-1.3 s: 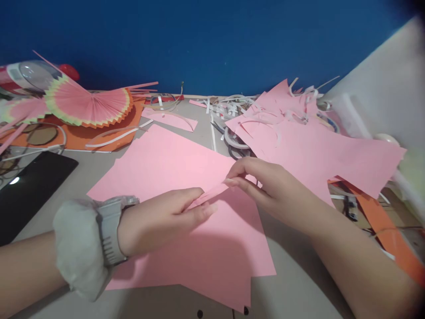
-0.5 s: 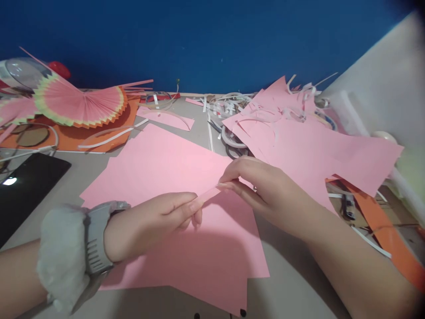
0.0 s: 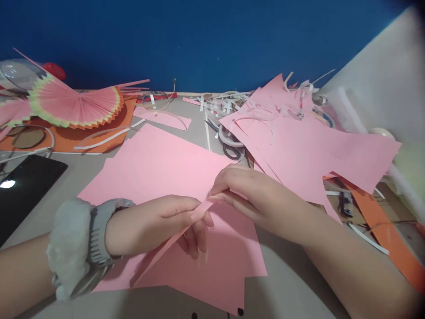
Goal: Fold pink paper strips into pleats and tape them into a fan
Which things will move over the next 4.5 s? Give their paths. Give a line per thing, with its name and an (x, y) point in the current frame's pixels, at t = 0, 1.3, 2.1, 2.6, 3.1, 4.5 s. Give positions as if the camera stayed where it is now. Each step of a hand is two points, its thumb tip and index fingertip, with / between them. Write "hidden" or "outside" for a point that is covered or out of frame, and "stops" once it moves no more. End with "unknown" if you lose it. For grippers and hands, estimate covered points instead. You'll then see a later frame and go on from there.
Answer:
pleated pink paper with orange and yellow edges: (181, 233) (199, 215) (189, 228) (187, 215) (187, 214) (181, 220)
left hand: (209, 207)/(214, 234) (202, 215)/(204, 243) (191, 246)/(199, 254) (175, 220)/(177, 255) unknown
right hand: (218, 195)/(214, 203) (223, 185)/(220, 191) (233, 182)/(230, 187) (234, 173)/(235, 178) (210, 205)/(209, 204) (205, 206)/(195, 208)

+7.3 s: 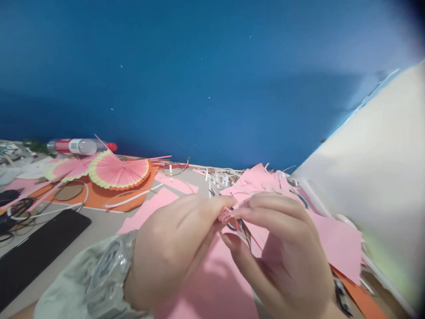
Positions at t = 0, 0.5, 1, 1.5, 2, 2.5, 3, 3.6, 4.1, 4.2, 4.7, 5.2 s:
pleated pink paper with orange and yellow edges: (226, 216) (232, 222) (229, 221) (228, 218) (227, 222) (227, 217) (227, 218) (218, 209) (217, 210) (211, 215) (209, 207) (205, 208)
left hand: (216, 215)/(233, 205) (224, 223)/(237, 206) (219, 219)/(230, 220) (221, 221)/(234, 220) (218, 222)/(233, 219) (223, 224)/(232, 236) (218, 220)/(225, 243) (218, 214)/(226, 229) (222, 221)/(228, 232) (219, 218)/(224, 231) (201, 193)/(207, 221) (201, 186)/(203, 206)
right hand: (235, 225)/(243, 211) (245, 229)/(244, 224) (233, 227)/(229, 226) (225, 233)/(237, 227) (232, 226)/(228, 224) (233, 215)/(230, 217) (230, 214)/(235, 220) (233, 216)/(231, 216) (226, 211)/(227, 219) (222, 215)/(228, 218) (210, 213)/(213, 238) (211, 209)/(206, 238)

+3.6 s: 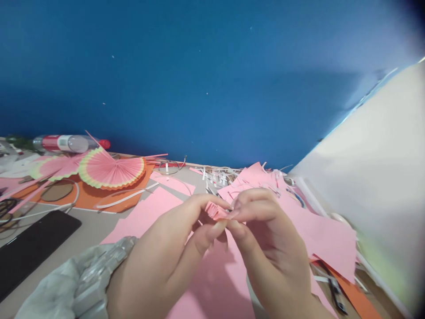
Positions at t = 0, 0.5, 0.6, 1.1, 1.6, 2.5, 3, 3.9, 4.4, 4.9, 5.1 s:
pleated pink paper with orange and yellow edges: (216, 212) (216, 213) (209, 218) (207, 209) (203, 210) (199, 220) (199, 221) (203, 229) (197, 219) stops
left hand: (217, 218)/(226, 234) (221, 225)/(228, 237) (218, 222)/(224, 236) (199, 194)/(205, 224) (198, 187)/(201, 208) (188, 176)/(178, 209) (184, 171)/(174, 209) (195, 177)/(196, 207) (182, 172)/(195, 194) (201, 195)/(226, 204) (199, 194)/(222, 204)
right hand: (232, 220)/(232, 221) (225, 214)/(227, 223) (221, 219)/(228, 221) (208, 216)/(211, 242) (209, 212)/(203, 242) (202, 222)/(204, 260) (201, 225)/(207, 271) (198, 230)/(197, 256) (205, 221)/(202, 261) (203, 222)/(207, 257) (204, 223)/(211, 258)

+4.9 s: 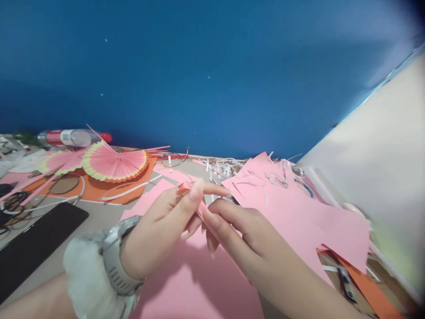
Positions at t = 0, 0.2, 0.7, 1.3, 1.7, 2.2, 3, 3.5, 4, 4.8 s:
pleated pink paper with orange and yellow edges: (202, 209) (201, 208) (202, 211) (198, 215) (192, 234) (197, 223) (207, 225) (204, 223) (217, 211) (202, 182)
left hand: (203, 183)/(230, 193) (201, 183)/(226, 193) (210, 189)/(227, 188) (184, 163)/(207, 178) (183, 162)/(201, 182) (190, 169)/(208, 188) (210, 194)/(206, 209) (212, 199)/(210, 198) (199, 170)/(195, 194) (175, 148)/(183, 162)
right hand: (206, 211)/(211, 246) (207, 212)/(215, 247) (201, 211)/(200, 238) (198, 217)/(188, 244) (207, 234)/(193, 211) (208, 230)/(196, 233) (221, 222)/(205, 226) (215, 223)/(205, 233) (225, 204)/(221, 205) (292, 182)/(218, 176)

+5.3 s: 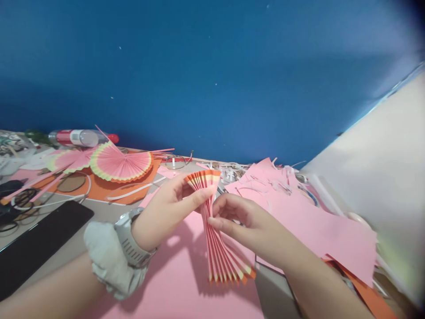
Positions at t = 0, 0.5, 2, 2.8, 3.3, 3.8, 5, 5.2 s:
pleated pink paper with orange and yellow edges: (212, 230) (209, 233) (234, 229) (190, 253) (183, 255) (177, 250) (185, 230) (176, 248)
left hand: (215, 190)/(212, 191) (210, 191)/(219, 199) (221, 236)/(219, 245) (190, 251)/(180, 278) (174, 260)/(168, 281) (170, 255)/(158, 262) (160, 230)/(157, 253) (166, 256)/(165, 263)
right hand: (209, 218)/(213, 221) (209, 217)/(216, 227) (232, 235)/(229, 221) (201, 250)/(199, 258) (202, 250)/(200, 259) (205, 246)/(202, 254) (222, 216)/(223, 225) (218, 221)/(218, 227)

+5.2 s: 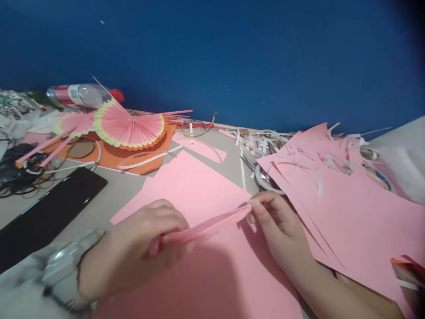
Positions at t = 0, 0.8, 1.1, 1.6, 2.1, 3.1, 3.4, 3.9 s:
pleated pink paper with orange and yellow edges: (199, 229) (203, 230) (207, 260) (199, 247) (196, 239) (199, 217) (206, 217) (207, 222)
left hand: (187, 239)/(186, 244) (189, 233)/(184, 254) (200, 234)/(193, 271) (211, 244)/(210, 259) (209, 235)/(205, 247) (211, 207)/(222, 206) (215, 204)/(224, 204) (211, 209)/(226, 203)
right hand: (253, 202)/(252, 210) (250, 234)/(250, 237) (234, 313)/(222, 305) (228, 264)/(223, 265) (219, 250)/(211, 250) (217, 246)/(207, 240) (216, 250)/(215, 238) (226, 245)/(222, 231)

